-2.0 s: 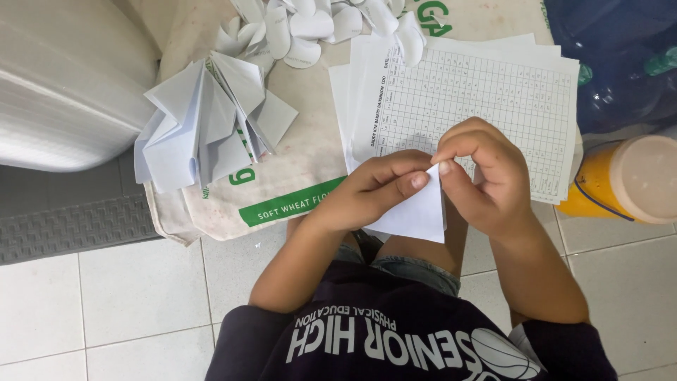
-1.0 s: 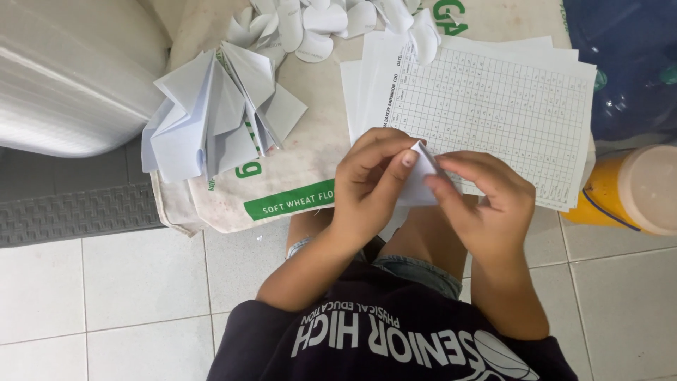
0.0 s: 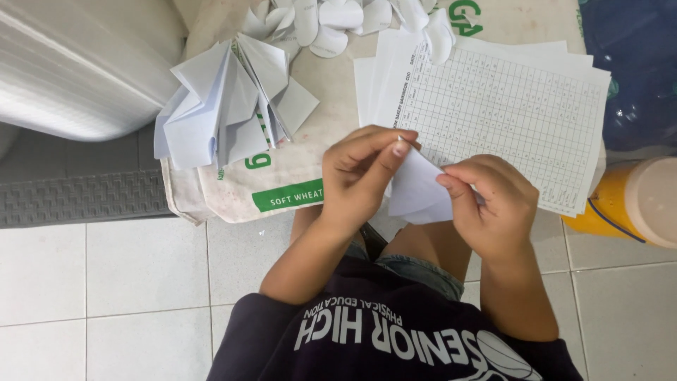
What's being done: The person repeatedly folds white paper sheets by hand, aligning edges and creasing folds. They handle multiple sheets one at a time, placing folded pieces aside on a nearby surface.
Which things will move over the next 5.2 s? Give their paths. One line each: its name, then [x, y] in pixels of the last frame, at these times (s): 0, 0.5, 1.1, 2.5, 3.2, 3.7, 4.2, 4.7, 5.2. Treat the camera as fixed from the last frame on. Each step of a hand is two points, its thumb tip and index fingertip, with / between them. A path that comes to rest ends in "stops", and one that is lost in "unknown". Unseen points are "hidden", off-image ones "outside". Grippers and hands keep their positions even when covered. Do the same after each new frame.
white paper airplane: [419, 185] [422, 176] [429, 173] [421, 138] [424, 161] [425, 159] [424, 205] [421, 215] [425, 208]
left hand: [407, 144]/[415, 136] [417, 131]/[414, 111] [419, 147]/[416, 141] [397, 137]/[391, 136] [438, 176]/[441, 156] [434, 159]/[436, 148] [447, 187]/[454, 194] [445, 206]/[443, 212] [446, 194]/[443, 196]
right hand: [445, 167]/[444, 173] [443, 162]/[449, 166] [453, 152]/[459, 158] [443, 143]/[444, 149] [440, 163]/[435, 170] [438, 166]/[433, 165] [463, 146]/[460, 130] [465, 156]/[468, 154] [455, 157]/[462, 150]

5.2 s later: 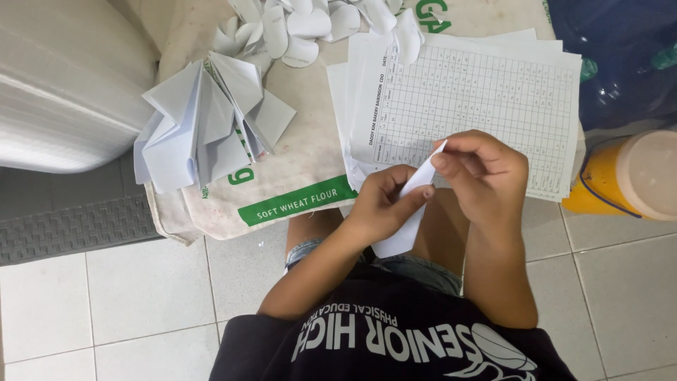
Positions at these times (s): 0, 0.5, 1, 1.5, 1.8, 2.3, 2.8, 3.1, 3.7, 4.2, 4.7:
white paper airplane: [409, 206] [411, 210] [411, 194] [402, 171] [406, 166] [404, 164] [354, 131] [314, 133] [255, 130] [262, 132] [262, 132]
left hand: [430, 191]/[427, 193] [434, 193]/[433, 196] [427, 179]/[422, 182] [415, 150]/[411, 154] [414, 146]/[406, 128] [399, 166]/[394, 169] [364, 173]/[365, 184] [340, 183]/[343, 173] [331, 195]/[336, 186] [342, 153]/[347, 143] [352, 155]/[354, 134]
right hand: [433, 153]/[439, 146] [443, 144]/[445, 148] [428, 140]/[436, 147] [413, 153]/[418, 141] [410, 167]/[426, 183] [412, 159]/[423, 175] [376, 123]/[384, 140] [329, 112]/[334, 114] [254, 93]/[267, 92] [381, 169]/[380, 146] [366, 180]/[367, 169]

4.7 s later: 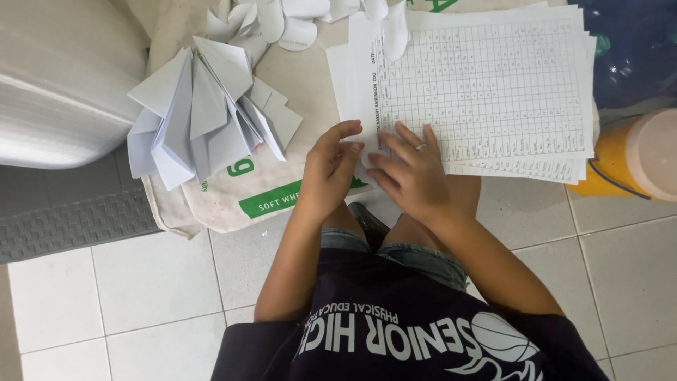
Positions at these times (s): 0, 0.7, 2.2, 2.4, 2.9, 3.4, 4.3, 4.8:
white sheet with printed table: [471, 93] [472, 98] [475, 136] [475, 139] [488, 142] [475, 130] [462, 110] [474, 101]
curled white paper cutouts: [387, 23] [387, 23] outside outside outside outside stops
left hand: [355, 146]/[356, 124] [336, 154]/[340, 140] [386, 46]/[365, 1] [389, 41]/[379, 9] [403, 10]/[383, 27] [394, 24]/[387, 21] [415, 66]/[388, 90] [417, 56]/[398, 58]
right hand: [369, 171]/[370, 159] [368, 166]/[365, 164] [565, 193]/[572, 191] [564, 198]/[570, 194] [572, 201]/[578, 197] [574, 195]/[580, 191] [483, 27]/[492, 57] [482, 90]/[493, 73]

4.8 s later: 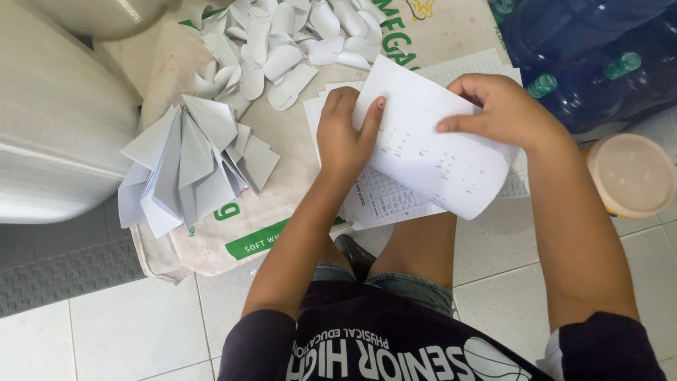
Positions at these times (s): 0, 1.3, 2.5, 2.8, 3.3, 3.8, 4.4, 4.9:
white sheet with printed table: [434, 138] [450, 194] [445, 192] [443, 198] [447, 174] [439, 173] [419, 161] [408, 168]
left hand: [378, 102]/[363, 104] [410, 155]/[409, 156] [397, 156]/[395, 165] [400, 165]/[406, 166] [377, 191]/[402, 190] [381, 190]/[393, 179] [372, 145]/[363, 115] [399, 189]/[381, 148]
right hand: [438, 128]/[446, 114] [486, 168]/[496, 158] [484, 161]/[490, 162] [470, 161]/[475, 161] [492, 179]/[483, 175] [493, 168]/[485, 159] [453, 132]/[451, 128] [446, 136]/[446, 136]

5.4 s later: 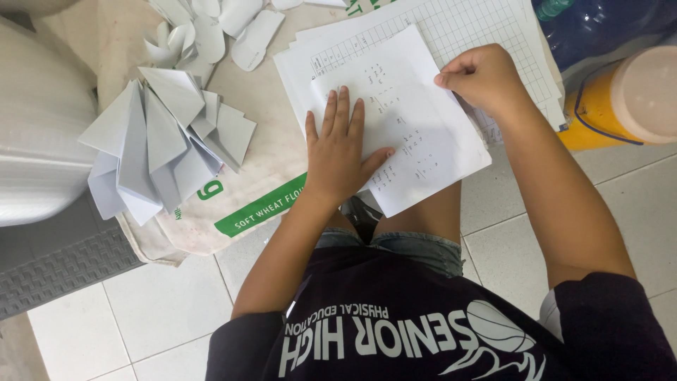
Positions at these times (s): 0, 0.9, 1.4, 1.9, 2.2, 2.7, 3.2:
white sheet with printed table: [400, 121] [407, 118] [404, 117] [406, 112] [398, 93] [397, 101] [400, 101]
left hand: [393, 149]/[359, 100] [364, 137]/[337, 93] [371, 148]/[319, 83] [368, 143]/[317, 78] [359, 134]/[344, 97] [377, 182]/[342, 91] [376, 191]/[343, 94]
right hand: [437, 79]/[438, 80] [440, 79]/[439, 78] [449, 86]/[450, 88] [463, 109]/[465, 107] [458, 97]/[461, 96] [464, 115]/[465, 113] [468, 122]/[470, 121]

